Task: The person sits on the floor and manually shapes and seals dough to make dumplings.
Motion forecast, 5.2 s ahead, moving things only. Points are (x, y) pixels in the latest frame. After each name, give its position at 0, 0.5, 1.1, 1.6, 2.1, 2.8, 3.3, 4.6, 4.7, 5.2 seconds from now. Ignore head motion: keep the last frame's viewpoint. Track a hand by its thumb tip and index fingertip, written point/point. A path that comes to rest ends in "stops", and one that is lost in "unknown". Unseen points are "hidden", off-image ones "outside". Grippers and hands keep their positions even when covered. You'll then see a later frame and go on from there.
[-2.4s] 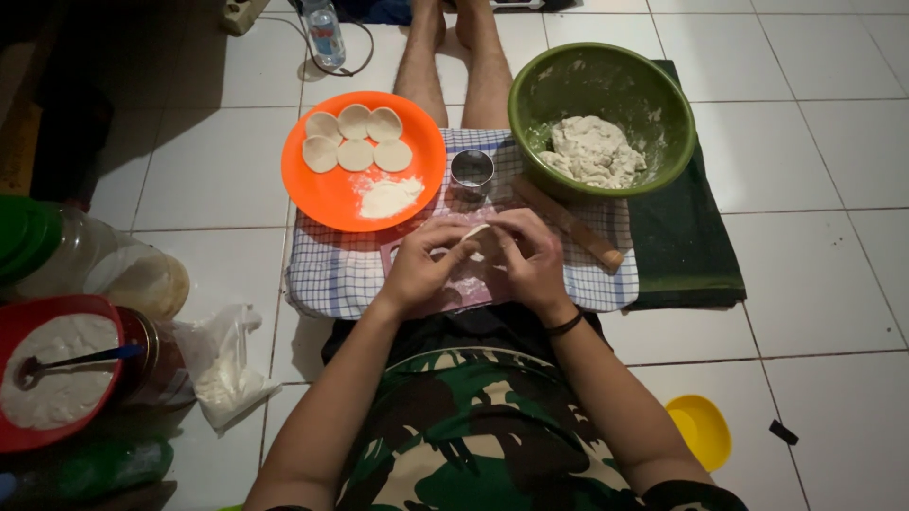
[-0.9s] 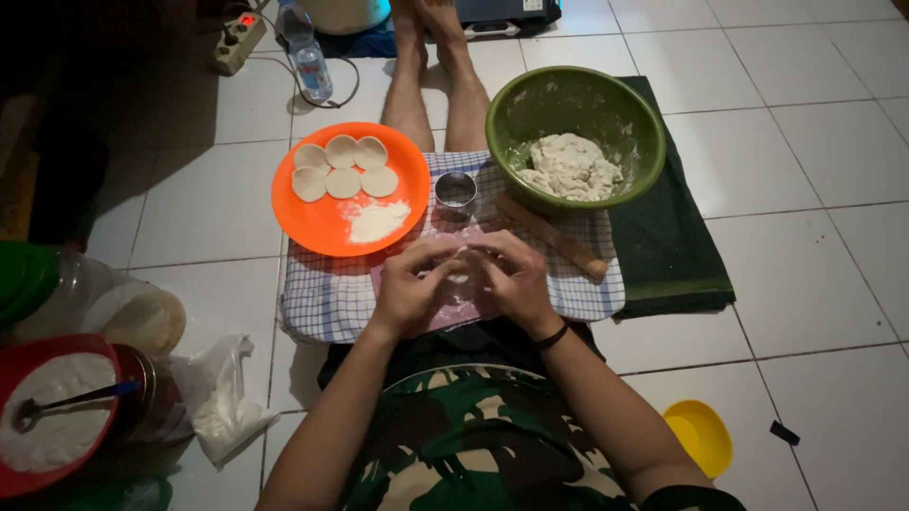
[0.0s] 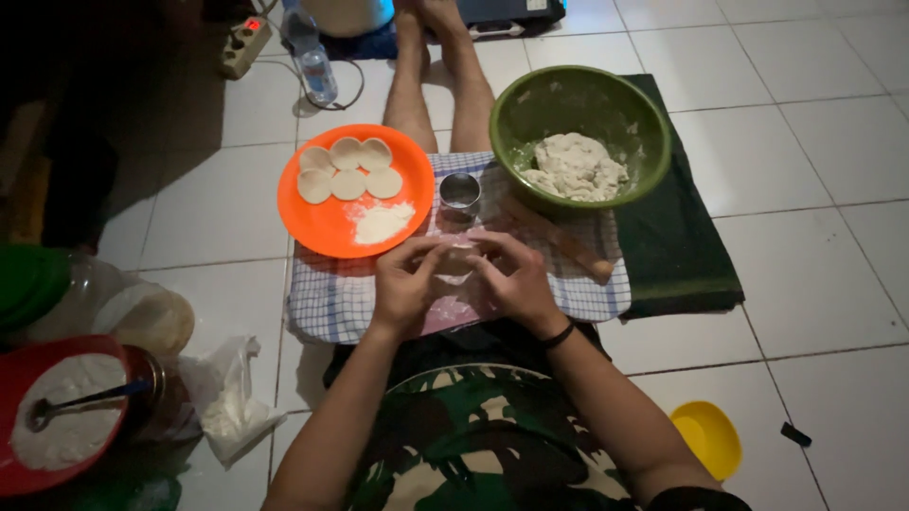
left hand: (447, 243)/(446, 239) (463, 256)/(457, 245) (465, 256)/(460, 241) (465, 255)/(459, 247) (463, 257)/(460, 248) (451, 249)/(454, 248) (463, 264)/(462, 256) (455, 253)/(455, 244) (453, 248)/(452, 241) (460, 252)/(457, 239)

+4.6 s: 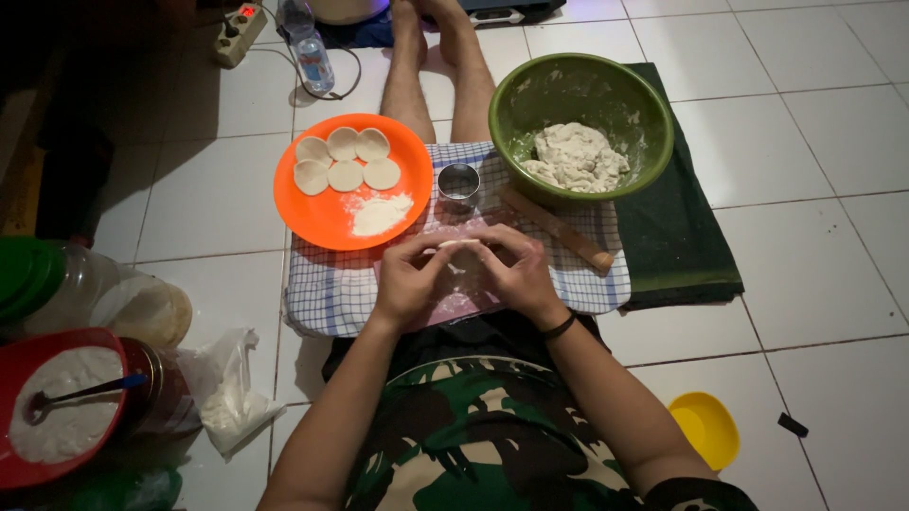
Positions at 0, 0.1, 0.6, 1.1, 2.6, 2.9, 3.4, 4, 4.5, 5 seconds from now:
left hand: (453, 245)/(453, 236) (451, 241)/(451, 233) (459, 244)/(455, 231) (470, 255)/(469, 240) (456, 242)/(456, 238) (461, 244)/(462, 238) stops

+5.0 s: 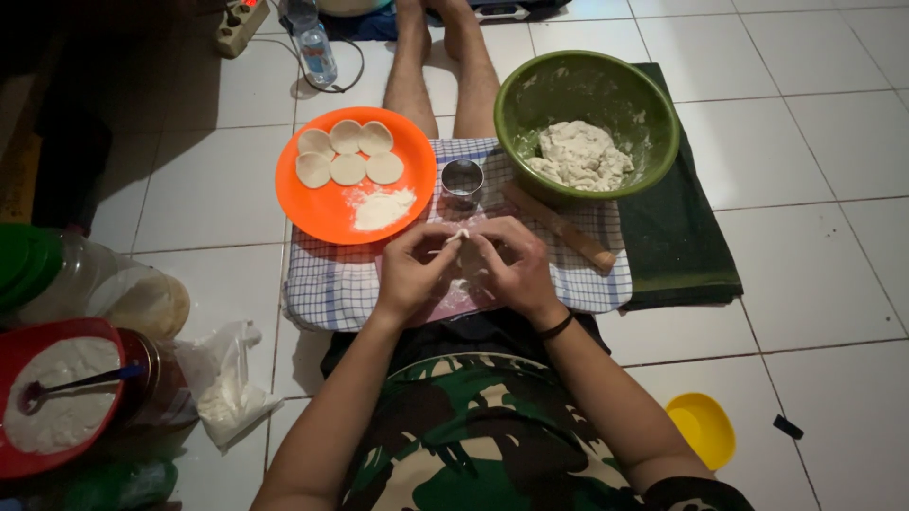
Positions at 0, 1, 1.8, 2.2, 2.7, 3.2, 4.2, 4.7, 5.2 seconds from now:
left hand: (463, 244)/(458, 231) (445, 229)/(443, 220) (459, 238)/(452, 222) (462, 241)/(457, 224) (471, 250)/(466, 227) (453, 230)/(451, 221) (464, 238)/(461, 226) (470, 244)/(466, 231) (459, 240)/(457, 225)

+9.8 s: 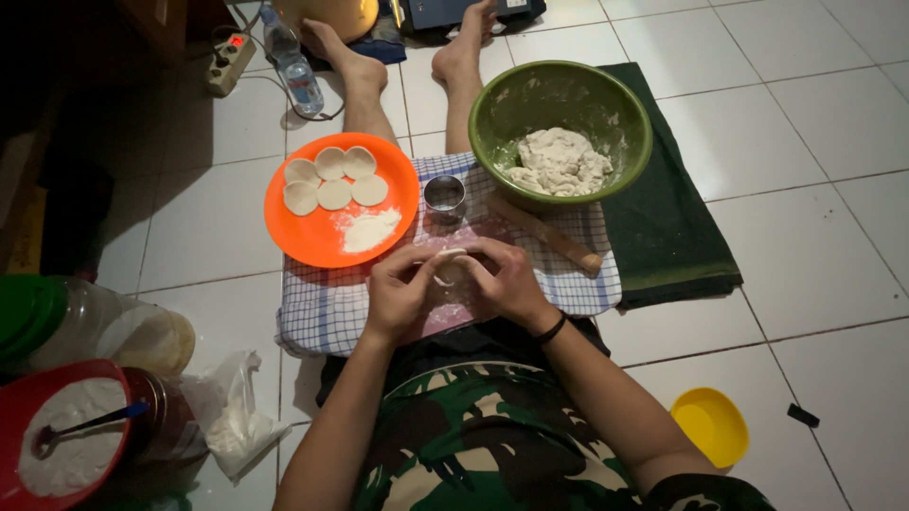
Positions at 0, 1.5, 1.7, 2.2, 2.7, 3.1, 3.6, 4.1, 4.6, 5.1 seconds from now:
left hand: (439, 253)/(440, 249) (440, 255)/(439, 250) (446, 254)/(445, 251) (447, 257)/(441, 258) (445, 258)/(443, 253) (439, 252)/(437, 246) (446, 259)/(443, 258) (451, 254)/(446, 249) (439, 251)/(437, 243) (444, 273)/(448, 272)
right hand: (453, 261)/(455, 251) (452, 267)/(447, 253) (459, 274)/(453, 260) (447, 287)/(443, 259) (456, 270)/(453, 263) (456, 273)/(453, 264) (449, 284)/(446, 262) (456, 260)/(458, 257) (452, 268)/(451, 249) (456, 272)/(451, 267)

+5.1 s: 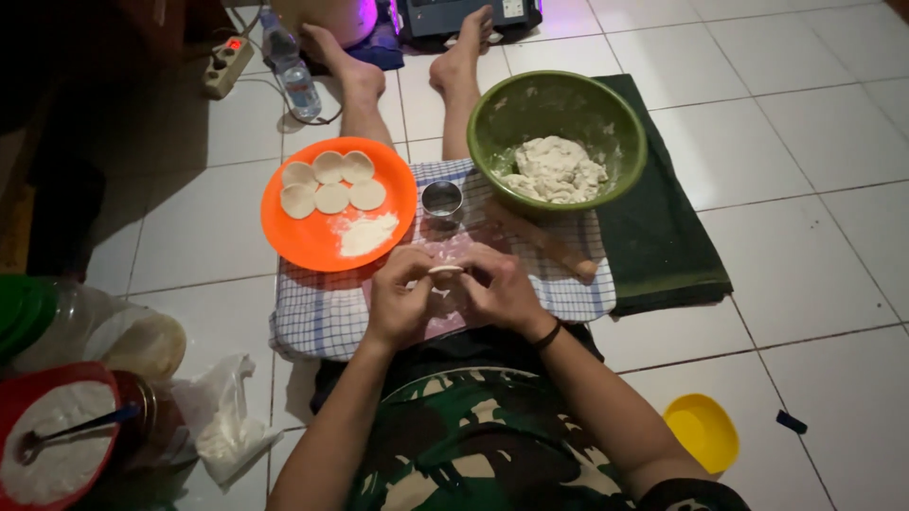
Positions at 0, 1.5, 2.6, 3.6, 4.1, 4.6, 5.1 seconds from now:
left hand: (440, 276)/(443, 275) (440, 266)/(435, 248) (443, 266)/(442, 262) (444, 264)/(440, 256) (447, 270)/(438, 267) (451, 267)/(440, 247) (454, 271)/(443, 243)

